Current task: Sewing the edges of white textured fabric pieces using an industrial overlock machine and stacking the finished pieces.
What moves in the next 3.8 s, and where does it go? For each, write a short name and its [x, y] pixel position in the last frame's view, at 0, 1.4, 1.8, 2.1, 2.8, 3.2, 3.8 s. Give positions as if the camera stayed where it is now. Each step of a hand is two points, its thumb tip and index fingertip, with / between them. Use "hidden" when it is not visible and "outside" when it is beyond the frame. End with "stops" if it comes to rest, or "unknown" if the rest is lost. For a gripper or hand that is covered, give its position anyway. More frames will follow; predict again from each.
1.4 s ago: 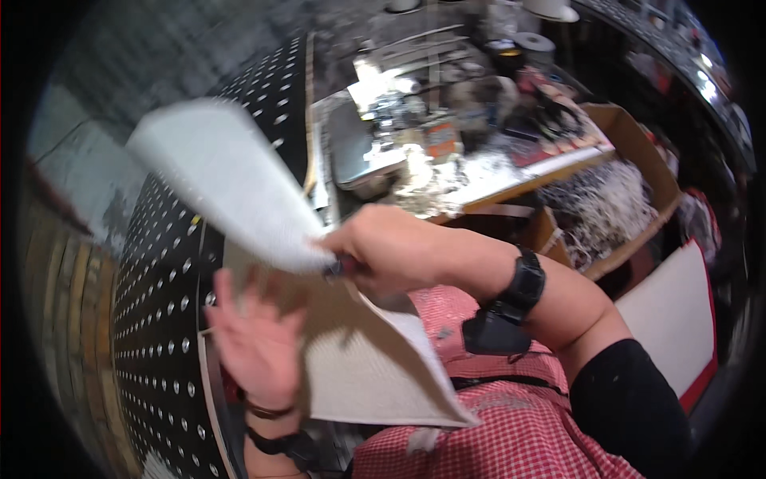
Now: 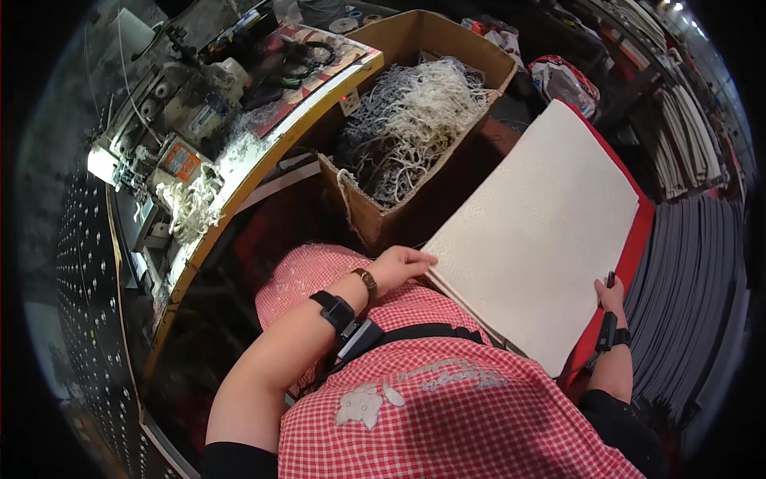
white textured fabric piece: [539, 239] hidden hidden hidden [444, 196] stops
white textured fabric piece: hidden hidden hidden hidden [165, 367] [162, 347] [154, 328]
small dark lighter: [610, 280] hidden hidden hidden [175, 254] [171, 203] [181, 224]

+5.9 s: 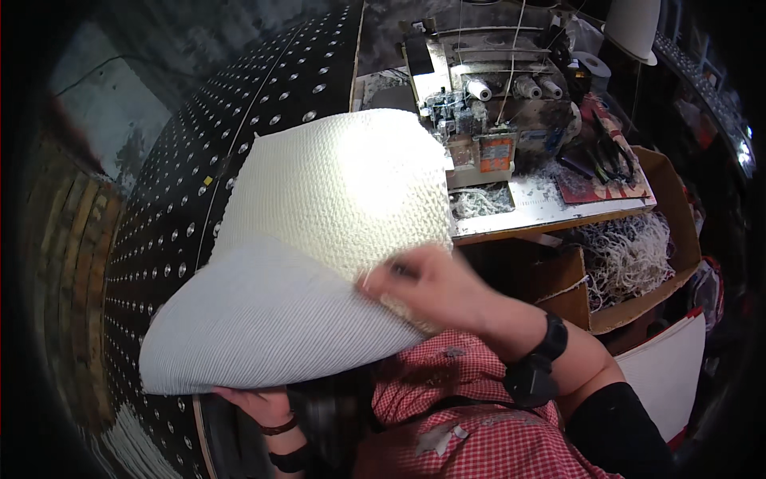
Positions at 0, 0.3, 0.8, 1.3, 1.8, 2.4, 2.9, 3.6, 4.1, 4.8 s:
white textured fabric piece: [317, 251] [325, 285] [335, 272] [345, 263] [345, 218] [352, 158] [349, 118] [316, 270] [315, 250] [329, 194]
small dark lighter: [403, 272] [446, 181] [463, 237] [476, 329] [487, 337] [497, 254] [466, 181] [456, 213] [475, 236] [488, 263]
left hand: [238, 378]/[224, 347] [219, 432]/[227, 397] [255, 427]/[248, 383] [229, 395]/[249, 339] [212, 330]/[218, 313] [218, 223]/[216, 212] [228, 166]/[229, 162] [356, 418]/[346, 381] [213, 373]/[213, 353] [210, 267]/[211, 257]
right hand: [366, 285]/[379, 288] [422, 185]/[424, 160] [437, 239]/[440, 202] [446, 348]/[443, 280] [452, 348]/[452, 291] [467, 250]/[464, 239] [453, 178]/[452, 164] [425, 213]/[424, 188] [445, 234]/[445, 205] [456, 259]/[453, 232]

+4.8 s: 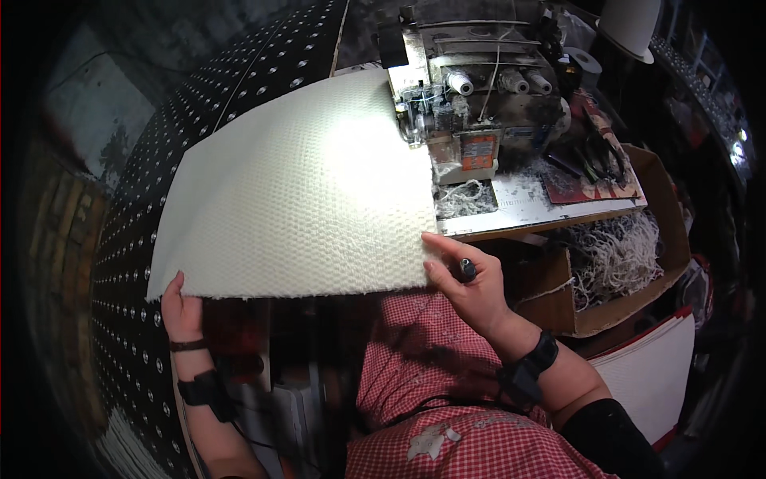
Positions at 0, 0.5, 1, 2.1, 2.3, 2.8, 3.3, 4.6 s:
white textured fabric piece: [299, 198] [300, 143] [271, 156] [303, 296] [308, 286] [313, 239] [316, 239] [317, 103]
small dark lighter: [464, 269] [448, 197] [441, 212] [440, 225] [445, 215] [453, 303] [457, 339] [482, 296]
left hand: [186, 274]/[188, 263] [192, 205]/[196, 198] [174, 269]/[180, 248] [221, 451]/[222, 411] [241, 452]/[238, 403] [229, 388]/[230, 341] [185, 352]/[202, 317] [240, 144]/[240, 140]
right hand: [430, 266]/[427, 237] [430, 190]/[429, 183] [422, 203]/[424, 180] [417, 223]/[416, 199] [423, 210]/[422, 185] [422, 315]/[415, 260] [424, 349]/[421, 294] [455, 289]/[444, 276]

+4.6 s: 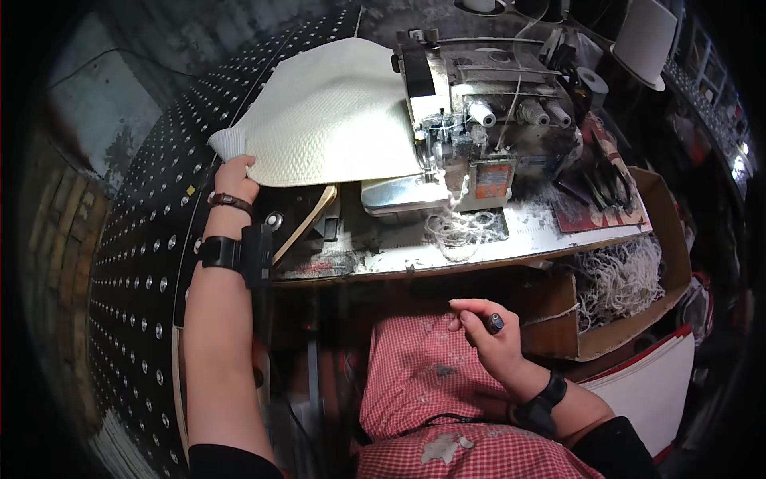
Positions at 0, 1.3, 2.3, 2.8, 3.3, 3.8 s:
white textured fabric piece: [329, 120] [313, 129] [315, 128] [306, 125] [282, 238] [561, 297]
small dark lighter: [492, 323] [399, 210] [384, 213] [381, 177] [359, 173] [618, 438]
left hand: [250, 158]/[249, 152] [366, 187]/[359, 177] [358, 187]/[348, 178] [356, 184]/[347, 172] [355, 408]/[351, 389] [510, 253]/[480, 180]
right hand: [465, 316]/[454, 303] [402, 189]/[388, 222] [390, 186]/[376, 226] [397, 184]/[393, 185] [343, 203]/[349, 183] [592, 435]/[598, 429]

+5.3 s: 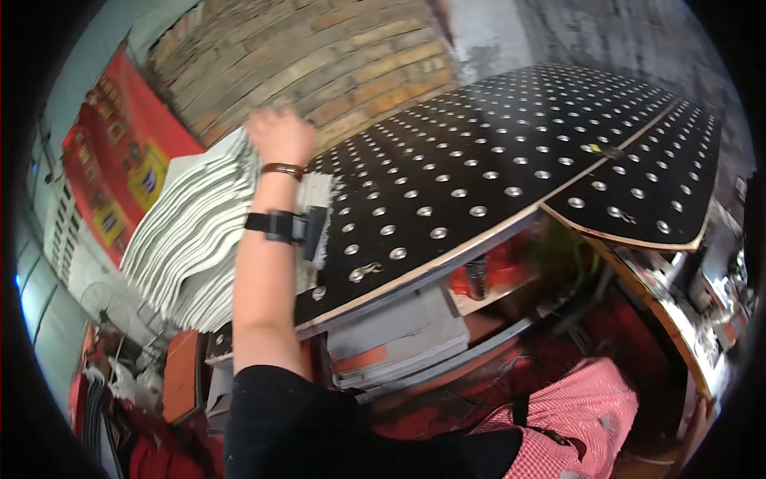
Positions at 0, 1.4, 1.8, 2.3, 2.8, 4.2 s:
white textured fabric piece: [269, 156] [525, 203] [623, 267] [636, 276] [636, 270] [671, 201]
small dark lighter: hidden hidden [686, 341] [697, 338] [706, 335] [716, 321]
left hand: [309, 132]/[289, 116] [533, 173]/[563, 184] [521, 244]/[520, 240] [511, 298]/[511, 279] [485, 249]/[489, 236] [597, 169]/[593, 160]
right hand: [702, 385]/[700, 382] [620, 325]/[644, 282] [682, 320]/[682, 315] [709, 298]/[695, 291] [702, 316]/[694, 318] [716, 312]/[721, 302]

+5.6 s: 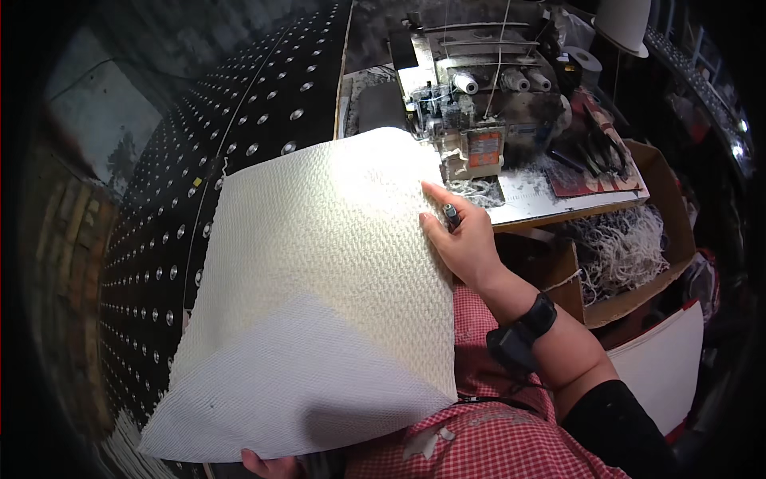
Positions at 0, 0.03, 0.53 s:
white textured fabric piece: [321, 293] [321, 292] [323, 237]
small dark lighter: [451, 217] [451, 215] [458, 307]
left hand: [254, 451]/[239, 421] [252, 449]/[242, 417] [250, 394]/[248, 358]
right hand: [425, 216]/[426, 185] [426, 215]/[427, 185] [428, 324]/[425, 255]

